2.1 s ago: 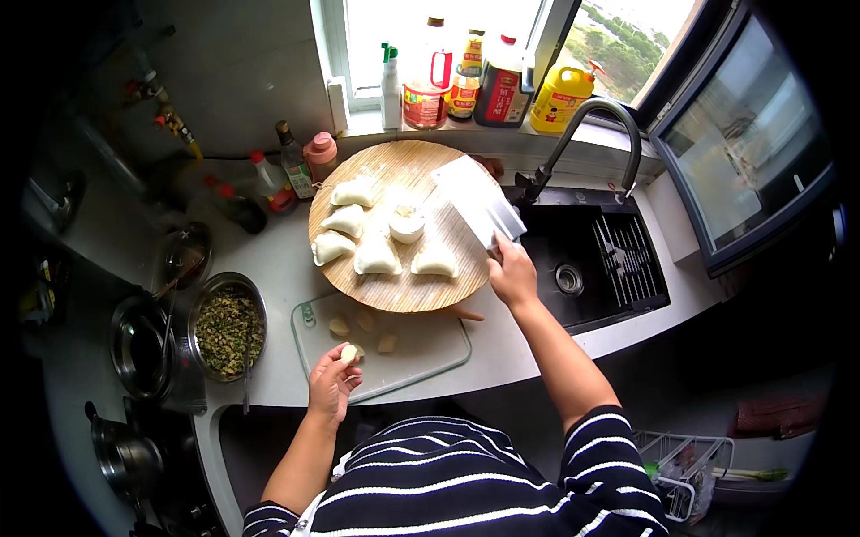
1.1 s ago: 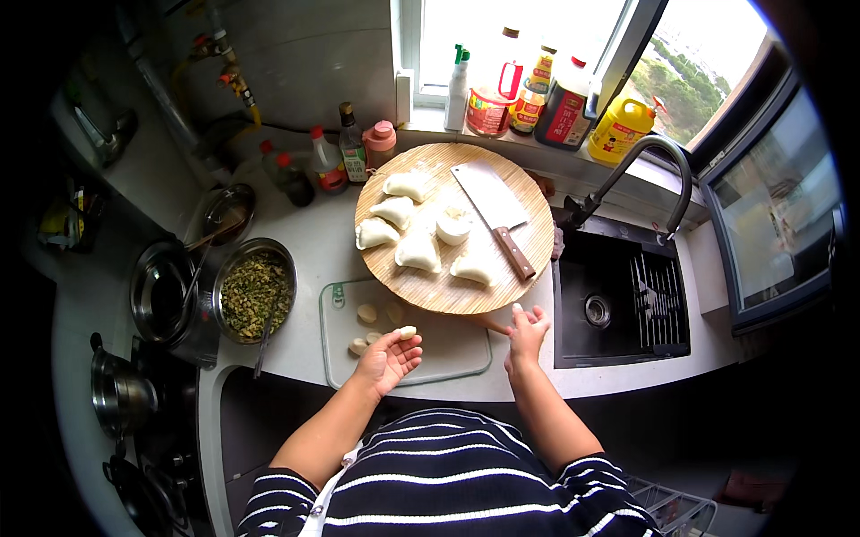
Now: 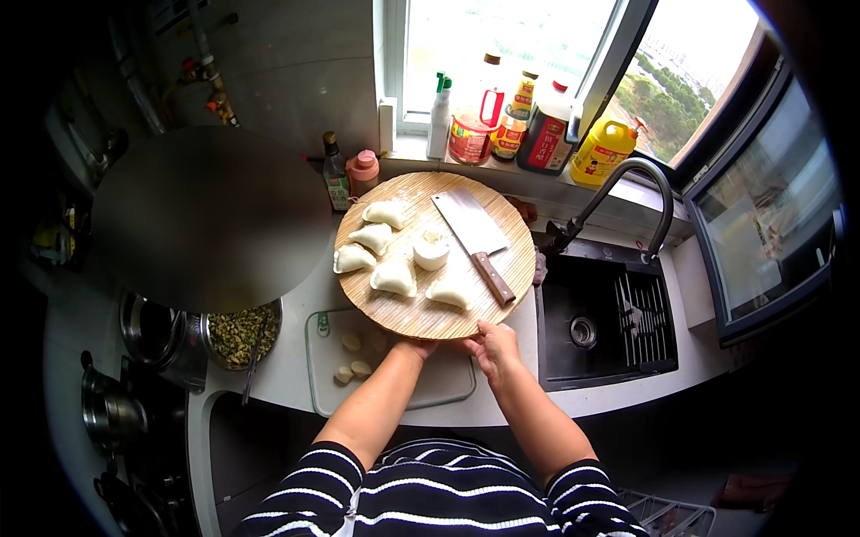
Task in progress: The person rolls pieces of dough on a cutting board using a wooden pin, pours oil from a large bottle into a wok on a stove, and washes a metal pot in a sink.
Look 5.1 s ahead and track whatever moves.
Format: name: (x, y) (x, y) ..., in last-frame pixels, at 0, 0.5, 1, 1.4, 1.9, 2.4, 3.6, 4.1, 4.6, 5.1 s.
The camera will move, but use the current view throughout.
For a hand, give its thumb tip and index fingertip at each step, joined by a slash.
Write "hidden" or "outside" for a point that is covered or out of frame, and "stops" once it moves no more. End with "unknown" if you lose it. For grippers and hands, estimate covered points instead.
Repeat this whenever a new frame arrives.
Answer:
small dough piece: (343, 375) (343, 375) (343, 375) (343, 375) (343, 375) (343, 375) (343, 375) (344, 373) (347, 374) (365, 376)
left hand: (405, 295)/(431, 284) (397, 296)/(427, 278) (408, 291)/(434, 278) (418, 283)/(440, 270) (417, 287)/(439, 273) (426, 376)/(432, 379) (341, 398)/(339, 394) (358, 386)/(352, 376) (356, 387)/(347, 368) (374, 384)/(367, 359)
right hand: (481, 316)/(477, 316) (483, 315)/(479, 314) (484, 314)/(480, 314) (486, 313)/(482, 312) (484, 313)/(479, 313) (487, 316)/(480, 314) (446, 242)/(446, 242) (373, 350)/(368, 343) (393, 384)/(385, 361) (426, 372)/(421, 349)

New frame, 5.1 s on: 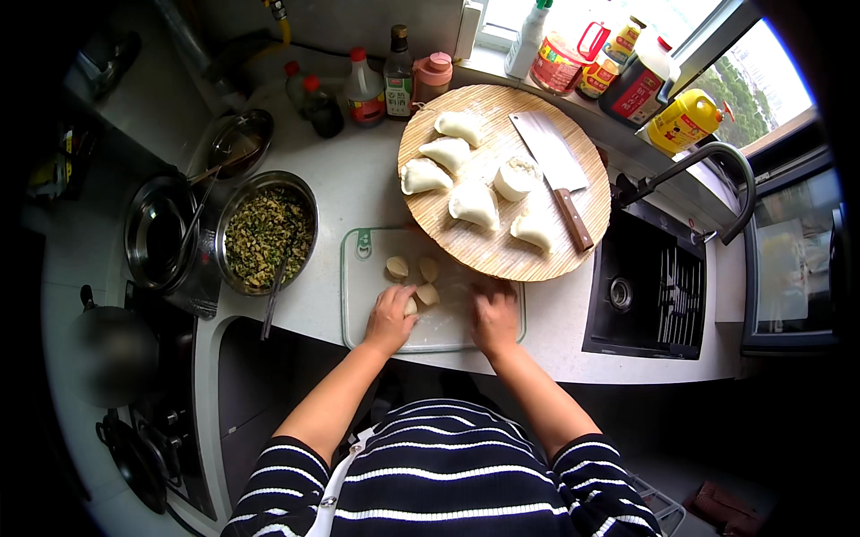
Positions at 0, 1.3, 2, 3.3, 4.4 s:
small dough piece: (396, 267) (445, 285) (404, 294) hidden (395, 303)
left hand: (415, 316)/(412, 288) (446, 299)/(443, 273) (404, 312)/(398, 282) (359, 329)/(362, 305) (397, 308)/(398, 291)
right hand: (475, 310)/(475, 284) (481, 301)/(484, 274) (461, 314)/(458, 295) (373, 321)/(384, 277) (434, 283)/(438, 263)

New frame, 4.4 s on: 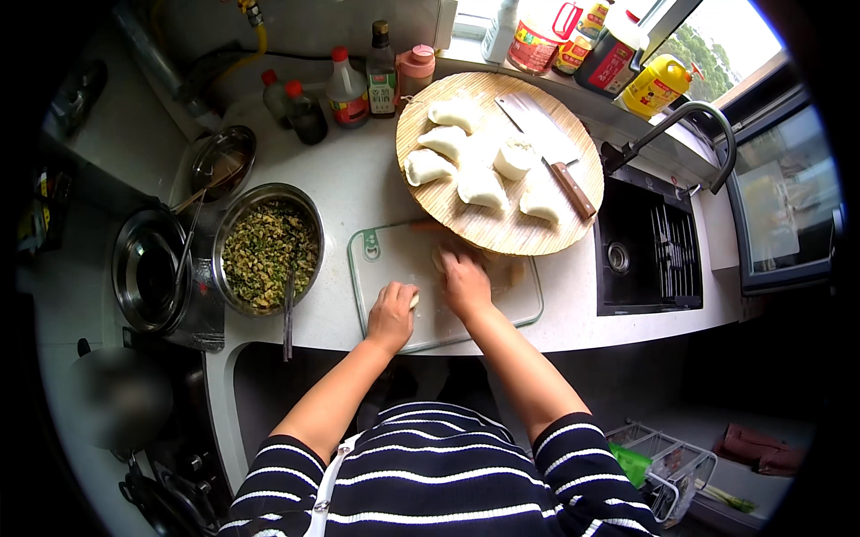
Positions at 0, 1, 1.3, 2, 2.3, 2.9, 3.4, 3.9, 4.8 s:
small dough piece: (413, 299) (395, 305) (396, 304) (426, 276) stops
small dough piece: (441, 260) (438, 283) (437, 290) (469, 285) (468, 289) (466, 298) (467, 280) (462, 265) (462, 265)
left hand: (414, 305)/(414, 288) (387, 324)/(374, 298) (393, 325)/(382, 300) (425, 288)/(420, 256) (410, 302)/(399, 270) (443, 313)/(437, 287) (430, 319)/(426, 298) (424, 330)/(423, 313) (434, 286)/(444, 266)
right hand: (446, 274)/(447, 254) (403, 298)/(408, 258) (440, 239)/(425, 233) (466, 304)/(471, 276) (442, 305)/(453, 267) (468, 262)/(463, 257) (463, 282)/(473, 264) (480, 305)/(488, 290) (467, 299)/(478, 272)

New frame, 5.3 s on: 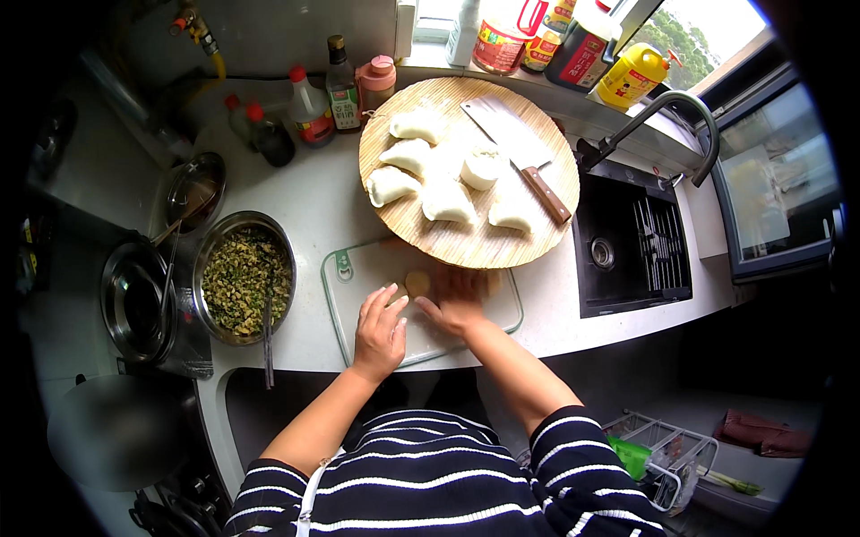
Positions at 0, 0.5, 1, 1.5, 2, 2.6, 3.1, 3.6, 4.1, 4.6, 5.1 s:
small dough piece: (493, 282) (493, 282) (491, 283) (463, 295) (460, 308) (455, 326) (441, 336) (434, 343) (420, 331) (459, 302) (473, 291)
small dough piece: hidden (459, 334) (421, 327) stops
left hand: (400, 321)/(403, 300) (457, 345)/(453, 310) (419, 332)/(410, 316) (408, 343)/(400, 321) (402, 341)/(396, 318) (453, 344)/(449, 322) (439, 321)/(446, 326) (444, 348)/(444, 344) (427, 331)/(426, 327) (436, 325)/(417, 303) (413, 330)/(393, 293)
right hand: (423, 297)/(443, 260) (488, 282)/(447, 282) (490, 289)/(500, 268) (455, 293)/(461, 267) (435, 287)/(438, 256) (481, 281)/(438, 279) (443, 333)/(440, 316) (438, 362)/(431, 325) (496, 304)/(526, 284) (465, 296)/(460, 291) (450, 294)/(465, 260)

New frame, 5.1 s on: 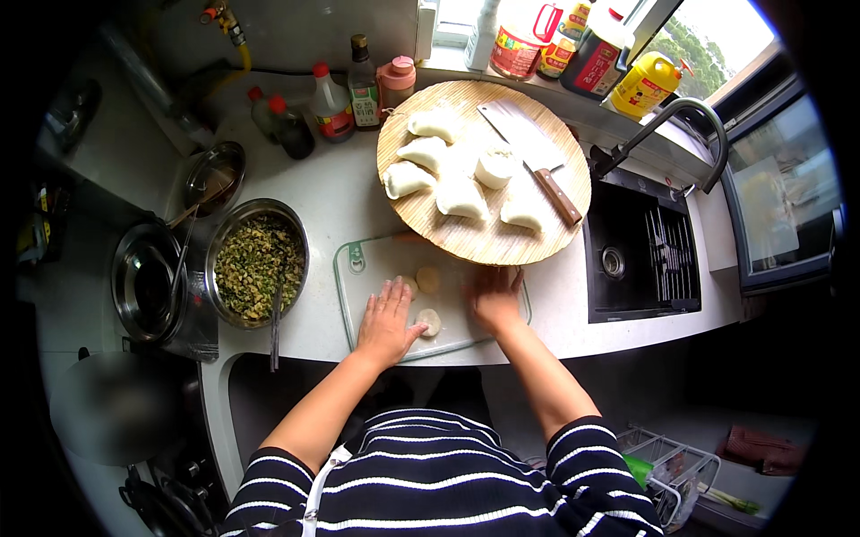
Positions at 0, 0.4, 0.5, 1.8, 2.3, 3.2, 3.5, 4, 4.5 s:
wooden rolling pin: hidden hidden hidden (405, 286) (363, 320) (417, 280) stops
small dough piece: (407, 286) (406, 288) (406, 287) (449, 266) (449, 266) hidden hidden hidden hidden
left hand: (422, 324)/(404, 286) (406, 301)/(405, 277) (400, 297)/(400, 275) (341, 318)/(363, 321) (366, 355)/(373, 351) (399, 363)/(377, 352) (344, 457)/(330, 447) (357, 530)/(352, 528) (344, 500)/(332, 500)
right hand: (461, 292)/(477, 259) (451, 276)/(448, 258) (461, 273)/(458, 253) (368, 348)/(353, 333) (445, 328)/(433, 315) (413, 294)/(406, 294) (329, 404)/(294, 390) (332, 527)/(317, 522) (324, 501)/(317, 498)

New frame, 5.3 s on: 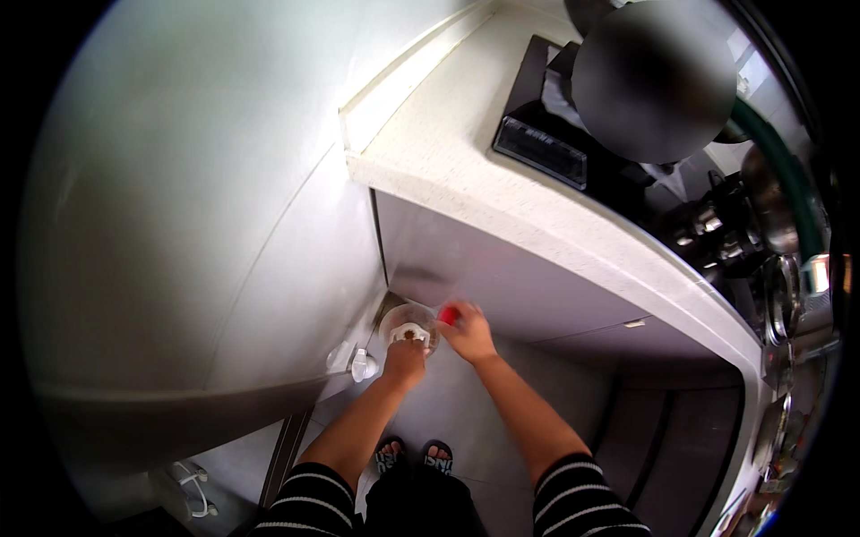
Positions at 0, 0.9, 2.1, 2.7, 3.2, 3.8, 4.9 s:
large cooking oil bottle: (408, 329) (764, 463) (828, 268) (831, 275) hidden hidden (834, 282)
red bottle cap: (449, 315) outside hidden hidden hidden hidden hidden
right hand: (445, 328)/(448, 312) (732, 512)/(684, 528) unknown

